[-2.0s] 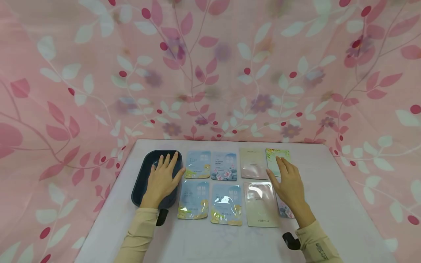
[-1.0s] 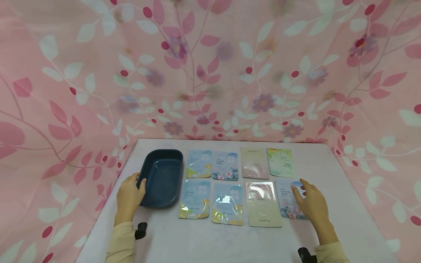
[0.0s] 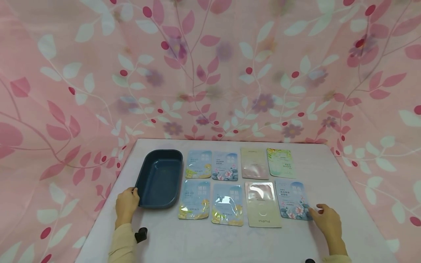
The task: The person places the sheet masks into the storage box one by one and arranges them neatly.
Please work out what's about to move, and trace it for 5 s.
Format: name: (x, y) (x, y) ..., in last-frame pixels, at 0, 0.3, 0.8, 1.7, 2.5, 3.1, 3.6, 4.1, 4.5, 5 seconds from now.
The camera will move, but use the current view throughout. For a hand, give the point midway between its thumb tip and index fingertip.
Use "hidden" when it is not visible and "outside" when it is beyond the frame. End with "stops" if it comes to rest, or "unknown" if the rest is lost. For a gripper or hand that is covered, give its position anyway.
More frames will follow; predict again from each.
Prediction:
blue sheet mask with pink flowers: (293, 200) (293, 200) (294, 200) (292, 201) (276, 179) (238, 169) (218, 167) (196, 167) (181, 170) (168, 174)
right hand: (314, 209) (317, 214) (313, 217) (309, 218) (291, 194) (255, 183) (232, 179) (211, 178) (196, 179) (181, 181)

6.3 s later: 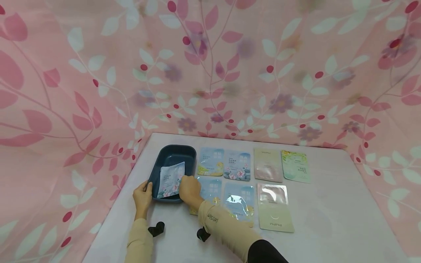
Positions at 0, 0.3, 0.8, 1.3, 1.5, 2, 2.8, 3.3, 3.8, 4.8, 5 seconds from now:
right hand: (182, 186) (181, 188) (180, 190) (181, 189) (179, 188) (178, 189) (198, 186) (220, 188) (239, 194) (289, 208) (295, 212)

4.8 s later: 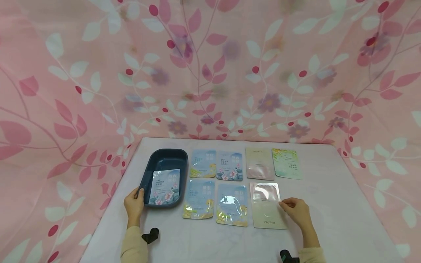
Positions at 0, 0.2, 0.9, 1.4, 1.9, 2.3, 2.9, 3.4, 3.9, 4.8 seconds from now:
beige and pink sheet mask: (268, 205) (268, 205) (267, 205) (266, 205) (266, 206) (266, 205) (268, 198) (256, 188) (242, 183) (223, 182)
right hand: (281, 205) (287, 208) (282, 210) (281, 211) (280, 213) (280, 212) (282, 203) (270, 192) (255, 185) (231, 182)

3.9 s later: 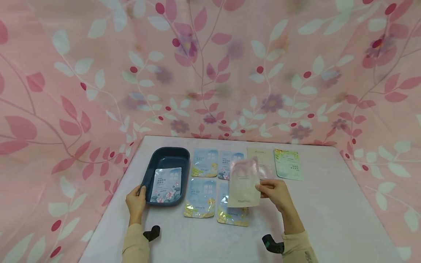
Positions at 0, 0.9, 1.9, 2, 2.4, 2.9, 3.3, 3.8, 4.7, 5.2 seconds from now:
beige and pink sheet mask: (244, 183) (225, 181) (207, 178) (206, 178) (200, 177) (187, 174) (179, 175) (173, 178) (169, 182) (167, 182)
right hand: (257, 185) (233, 181) (214, 176) (212, 176) (205, 175) (192, 172) (183, 173) (177, 176) (174, 182) (174, 187)

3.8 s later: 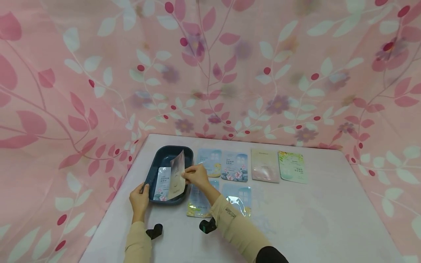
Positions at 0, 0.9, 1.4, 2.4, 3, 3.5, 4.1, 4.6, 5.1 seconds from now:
beige and pink sheet mask: (176, 177) (172, 180) (171, 181) stops
right hand: (180, 175) (178, 181) (177, 186) (179, 188) (176, 186) (186, 184) (205, 186) (217, 191) (229, 195)

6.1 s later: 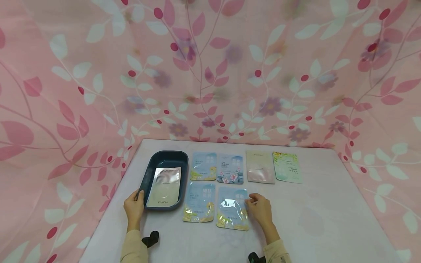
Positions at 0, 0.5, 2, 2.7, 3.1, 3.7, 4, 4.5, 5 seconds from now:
blue sheet mask with yellow flowers: (232, 208) (232, 208) (230, 208) (232, 207) (232, 203) (228, 193) (223, 190) (215, 183) (203, 176)
right hand: (247, 200) (251, 206) (244, 212) (245, 210) (245, 206) (240, 196) (235, 192) (227, 185) (214, 177)

